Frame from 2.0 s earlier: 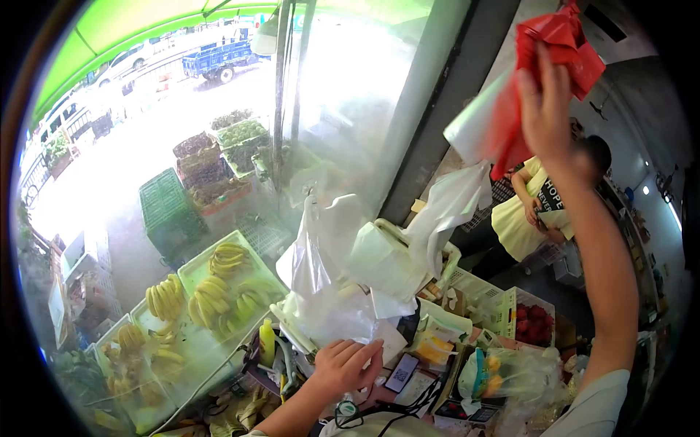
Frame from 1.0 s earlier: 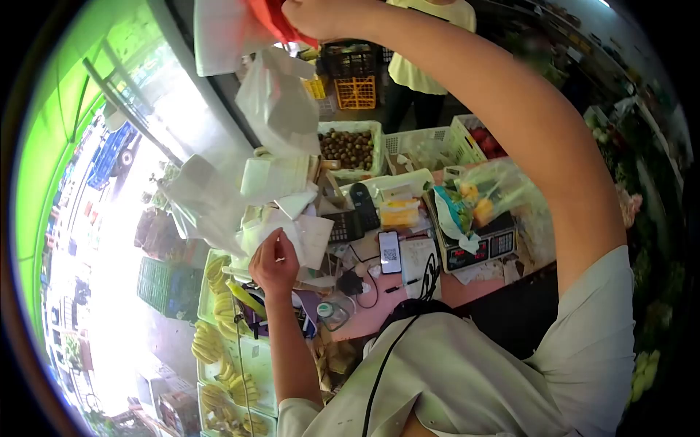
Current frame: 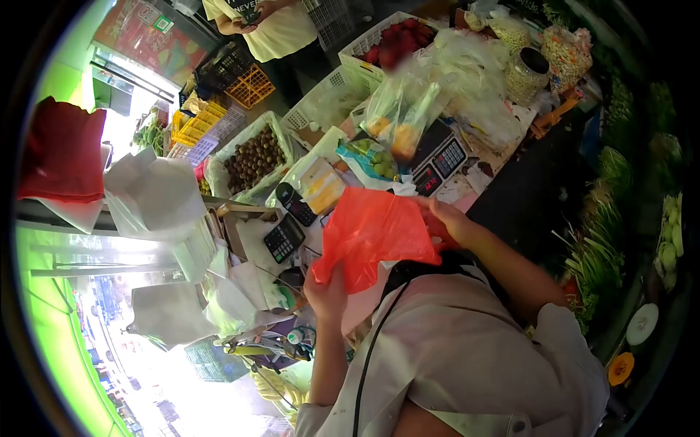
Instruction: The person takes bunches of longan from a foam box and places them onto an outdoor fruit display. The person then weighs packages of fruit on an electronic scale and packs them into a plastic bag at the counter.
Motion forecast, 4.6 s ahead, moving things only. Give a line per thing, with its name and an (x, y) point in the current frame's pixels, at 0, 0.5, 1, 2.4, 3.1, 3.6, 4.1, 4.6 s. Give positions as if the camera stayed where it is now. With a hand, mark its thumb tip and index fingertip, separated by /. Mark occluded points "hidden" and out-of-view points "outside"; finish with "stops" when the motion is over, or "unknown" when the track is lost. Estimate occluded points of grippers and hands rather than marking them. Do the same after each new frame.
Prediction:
red plastic bag: (375, 232) (373, 217) (385, 207) (382, 233) (381, 236) (380, 246) (388, 237) (345, 258)
left hand: (339, 263)/(332, 258) (332, 254)/(326, 253) (398, 244)/(385, 234) (361, 245)/(365, 247) (332, 249)/(344, 248) (288, 283)/(303, 275) (345, 269)/(339, 256) (274, 309)/(279, 293)
right hand: (433, 194)/(404, 207) (409, 222)/(399, 219) (391, 233)/(390, 227) (397, 243)/(396, 241) (411, 236)/(414, 233) (456, 195)/(458, 188) (421, 217)/(418, 201) (391, 162)/(399, 147)

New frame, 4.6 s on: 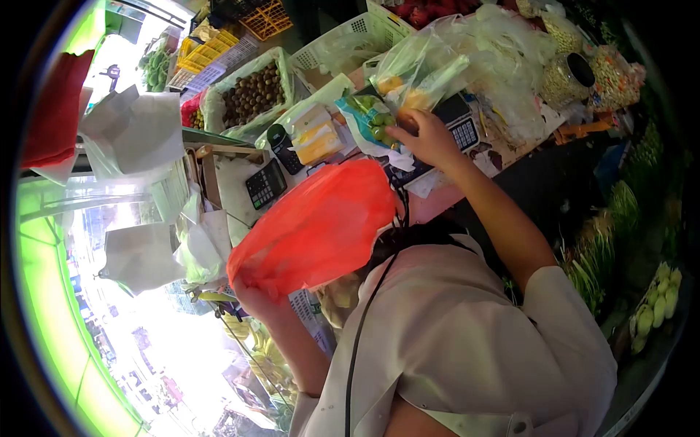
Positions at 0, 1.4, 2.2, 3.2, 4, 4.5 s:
red plastic bag: (317, 227) (341, 211) (332, 224) (334, 239) (322, 226) (343, 209)
blue pouch of green fruit: (372, 120) hidden (343, 201) (338, 203) (337, 227) hidden
clear bag of orange fruit: (416, 76) (416, 76) (416, 83) (294, 215) (303, 245) hidden
left hand: (235, 270)/(242, 253) (326, 251)/(331, 240) (286, 257)/(291, 244) (292, 260)/(302, 252) (293, 264)/(280, 242) (325, 249)/(297, 222)
right hand: (391, 130)/(406, 115) (337, 173)/(346, 158) (429, 112)/(449, 112) (306, 237)/(301, 226) (320, 215)/(328, 201) (293, 235)/(288, 229)

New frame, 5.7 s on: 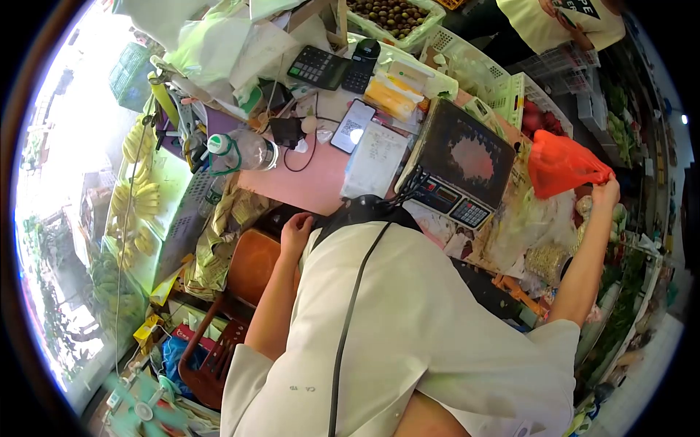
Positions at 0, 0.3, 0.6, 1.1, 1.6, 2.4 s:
red plastic bag: (561, 164) (546, 169) (541, 169) (540, 168) (540, 168) hidden
black and clear pen: hidden hidden hidden (335, 193) (310, 156) (334, 121)
left hand: (311, 218)/(308, 214) (327, 208)/(328, 199) (337, 202)/(342, 197) (324, 192)/(323, 189) (300, 166)/(302, 172) (336, 147)/(331, 133)
right hand: (610, 172)/(607, 167) (600, 183)/(597, 179) (587, 178)/(586, 175) (539, 213)/(544, 213) (400, 305)/(405, 305) (401, 319)/(400, 318)

